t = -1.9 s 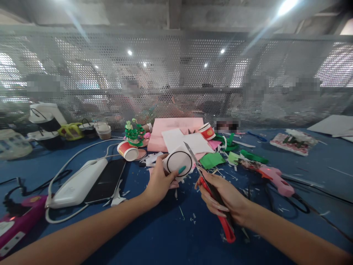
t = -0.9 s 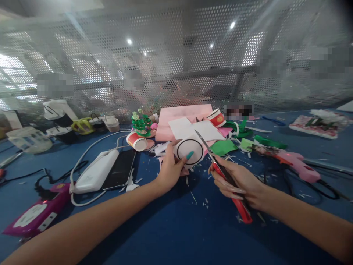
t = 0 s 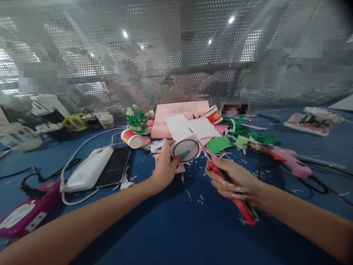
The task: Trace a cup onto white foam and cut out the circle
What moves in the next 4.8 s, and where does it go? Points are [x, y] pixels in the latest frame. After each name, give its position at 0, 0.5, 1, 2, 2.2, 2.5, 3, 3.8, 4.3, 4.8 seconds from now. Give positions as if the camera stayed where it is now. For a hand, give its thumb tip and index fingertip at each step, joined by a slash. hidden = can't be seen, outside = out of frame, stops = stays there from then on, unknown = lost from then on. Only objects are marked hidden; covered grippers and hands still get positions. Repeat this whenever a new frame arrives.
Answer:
white foam piece with traced black circle: [186, 149] [188, 151] [190, 155] [191, 155] [187, 155] [185, 155] [180, 150] [184, 153] [191, 162] [189, 158]
left hand: [182, 154]/[179, 146] [184, 158]/[180, 148] [186, 161]/[184, 149] [189, 162]/[182, 147] [188, 158]/[180, 147] [186, 157]/[179, 147] [182, 152]/[173, 148] [186, 156]/[178, 151] [191, 165]/[187, 159] [189, 161]/[178, 147]

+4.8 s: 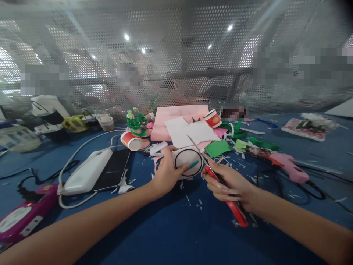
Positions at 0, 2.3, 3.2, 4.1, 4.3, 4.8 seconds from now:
white foam piece with traced black circle: [188, 162] hidden [189, 161] [184, 156] [185, 157] [189, 160]
right hand: [205, 160]/[208, 177] [207, 162]/[205, 178] [209, 154]/[216, 176] [207, 160]/[204, 176] [207, 161]/[206, 177] [208, 158]/[207, 175]

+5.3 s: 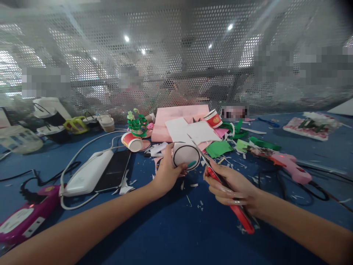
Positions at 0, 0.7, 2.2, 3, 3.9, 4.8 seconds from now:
white foam piece with traced black circle: [186, 156] [191, 165] [186, 158] [189, 160] [181, 155] [187, 161]
red-handled scissors: [218, 180] [218, 191] [219, 184] [219, 183] [219, 184] [220, 186]
left hand: [188, 163]/[179, 147] [191, 172]/[189, 156] [185, 162]/[185, 151] [186, 164]/[184, 154] [187, 159]/[186, 152] [192, 168]/[192, 163]
right hand: [207, 160]/[206, 177] [206, 165]/[206, 186] [207, 163]/[207, 181] [208, 162]/[206, 179] [208, 161]/[204, 178] [208, 161]/[208, 181]

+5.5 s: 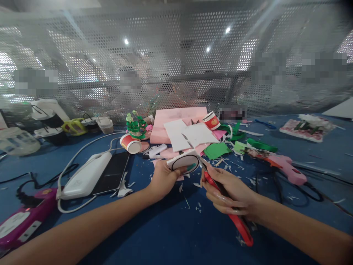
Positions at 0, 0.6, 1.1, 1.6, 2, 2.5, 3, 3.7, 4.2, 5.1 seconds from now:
left hand: [189, 169]/[190, 163] [189, 167]/[188, 161] [190, 171]/[190, 165] [189, 173]/[189, 174] [188, 167]/[189, 161] [186, 166]/[188, 160] [187, 167]/[187, 161] [188, 166]/[187, 160] [189, 169]/[189, 164] [191, 174]/[186, 179]

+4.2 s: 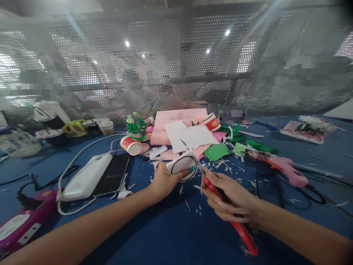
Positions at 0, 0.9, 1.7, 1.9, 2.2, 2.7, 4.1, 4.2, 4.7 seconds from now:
left hand: [190, 171]/[189, 166] [191, 176]/[186, 181] [191, 174]/[188, 173] [191, 177]/[183, 183] [192, 172]/[189, 171] [192, 175]/[189, 171] [189, 170]/[187, 162] [190, 171]/[188, 164] [191, 176]/[192, 172]

